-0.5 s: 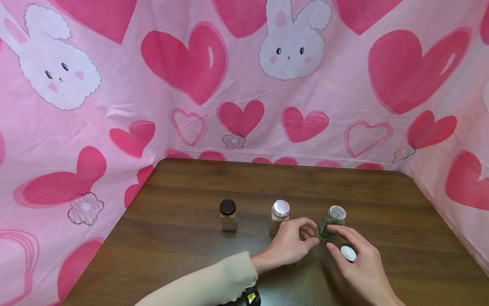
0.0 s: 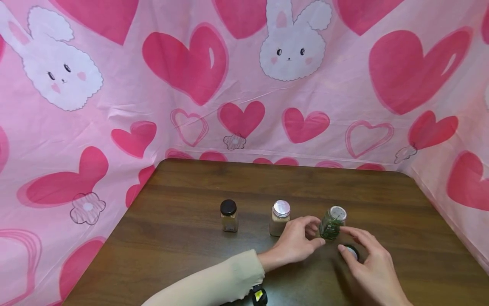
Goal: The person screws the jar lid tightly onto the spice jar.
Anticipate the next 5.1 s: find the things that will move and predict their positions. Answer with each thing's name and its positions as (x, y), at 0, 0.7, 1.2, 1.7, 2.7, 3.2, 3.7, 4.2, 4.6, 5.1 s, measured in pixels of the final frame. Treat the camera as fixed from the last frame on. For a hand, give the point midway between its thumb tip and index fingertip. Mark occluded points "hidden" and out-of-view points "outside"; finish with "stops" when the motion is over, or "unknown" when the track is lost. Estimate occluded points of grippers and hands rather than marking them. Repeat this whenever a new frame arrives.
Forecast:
left hand: (324, 236) (331, 231) (332, 226) (333, 224) (330, 229) stops
right hand: (342, 240) (344, 249) (349, 252) stops

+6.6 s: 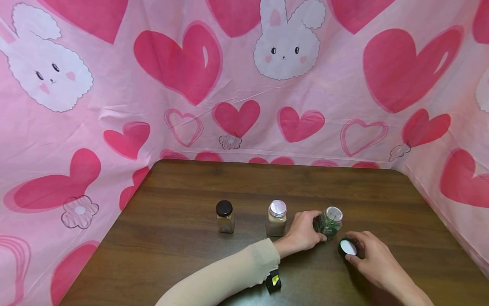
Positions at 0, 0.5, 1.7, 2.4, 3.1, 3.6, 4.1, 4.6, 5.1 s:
black jar lid with white liner: (348, 247) (349, 243) (350, 236) (351, 231) (355, 227) (354, 225) stops
right hand: (347, 249) (348, 244) (350, 237) (350, 233) (353, 230) (352, 228) (351, 228) (351, 226) (351, 224)

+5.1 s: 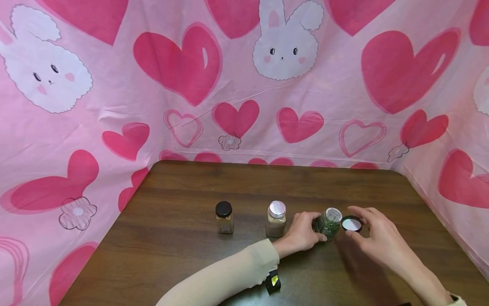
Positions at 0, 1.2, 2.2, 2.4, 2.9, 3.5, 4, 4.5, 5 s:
black jar lid with white liner: (351, 224) (345, 215) (339, 213) (338, 214) (336, 214) stops
right hand: (349, 225) (340, 214) (334, 213) (333, 214) (330, 214) stops

